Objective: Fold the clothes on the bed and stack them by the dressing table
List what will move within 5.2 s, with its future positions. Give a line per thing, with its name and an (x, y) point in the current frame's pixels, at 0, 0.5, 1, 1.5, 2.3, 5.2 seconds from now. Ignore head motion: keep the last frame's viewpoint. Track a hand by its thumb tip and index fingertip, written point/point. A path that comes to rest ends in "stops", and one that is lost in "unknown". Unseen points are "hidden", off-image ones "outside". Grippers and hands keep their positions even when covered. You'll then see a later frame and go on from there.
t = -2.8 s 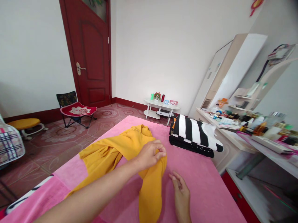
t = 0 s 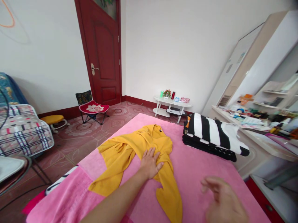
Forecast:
yellow long-sleeved top: (139, 151) (139, 151) (139, 151) (140, 151) (127, 171) (169, 179)
right hand: (206, 184)/(204, 178) (187, 179)/(186, 178) (188, 179)/(186, 178) (188, 180)/(186, 179) (184, 178)/(183, 177) (217, 192)/(217, 181)

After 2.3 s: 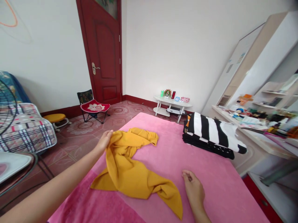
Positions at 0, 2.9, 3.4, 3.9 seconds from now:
yellow long-sleeved top: (129, 166) (170, 172) (163, 171) (169, 166)
left hand: (115, 131)/(115, 131) (154, 152)/(157, 145) (137, 203)/(142, 204) (136, 153)/(145, 150)
right hand: (184, 172)/(182, 172) (214, 184)/(215, 174) (193, 199)/(189, 181) (174, 217)/(172, 221)

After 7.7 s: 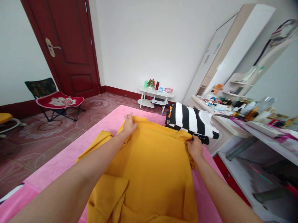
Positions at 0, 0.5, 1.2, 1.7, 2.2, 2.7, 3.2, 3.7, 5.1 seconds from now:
yellow long-sleeved top: (151, 173) (151, 177) (149, 184) (146, 196) (145, 207) (140, 208) (142, 184) hidden (143, 194)
left hand: (136, 124)/(133, 114) (143, 163)/(145, 151) (135, 195)/(139, 168) outside outside (90, 182)/(95, 175) (106, 139)/(98, 136) unknown
right hand: (188, 140)/(191, 137) (179, 162)/(181, 154) (176, 190)/(177, 174) outside outside (159, 189)/(156, 180) (156, 173)/(153, 173) (155, 173)/(153, 172) (147, 169)/(154, 174)

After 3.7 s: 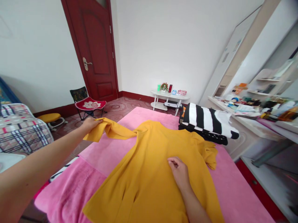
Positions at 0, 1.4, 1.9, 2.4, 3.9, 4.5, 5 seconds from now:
yellow long-sleeved top: hidden (160, 176) (171, 175) hidden (179, 155) (171, 163) (172, 173)
right hand: (170, 161)/(168, 161) (163, 155)/(169, 159) (180, 102)/(180, 104) unknown

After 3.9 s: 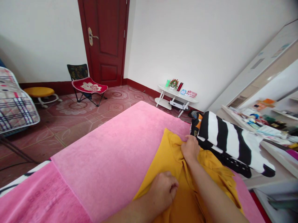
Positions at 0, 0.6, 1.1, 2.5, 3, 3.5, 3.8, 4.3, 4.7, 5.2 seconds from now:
yellow long-sleeved top: (186, 178) (180, 200) (181, 218) outside (188, 222) outside outside outside outside outside
left hand: (173, 188)/(179, 190) (170, 168)/(169, 167) (177, 179)/(179, 175) (178, 198)/(178, 178) unknown
right hand: (185, 143)/(184, 138) (177, 148)/(174, 142) (175, 184)/(176, 170) outside (275, 220)/(269, 221) (268, 211)/(266, 204) outside outside outside (195, 174)/(191, 166)

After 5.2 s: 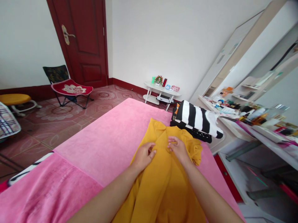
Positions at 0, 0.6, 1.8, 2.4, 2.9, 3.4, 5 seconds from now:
yellow long-sleeved top: (165, 172) (164, 166) (164, 176) (164, 176) (165, 177) (160, 177) (166, 168)
left hand: (155, 151)/(157, 146) (156, 154)/(162, 153) (154, 149)/(157, 146) (150, 166)/(152, 162) (153, 182)/(153, 171) (138, 187)/(138, 188) (158, 143)/(159, 135)
right hand: (170, 142)/(168, 138) (170, 125)/(169, 124) (147, 216)/(139, 216) outside (168, 193)/(165, 191) (166, 184)/(158, 180) (228, 143)/(224, 143)

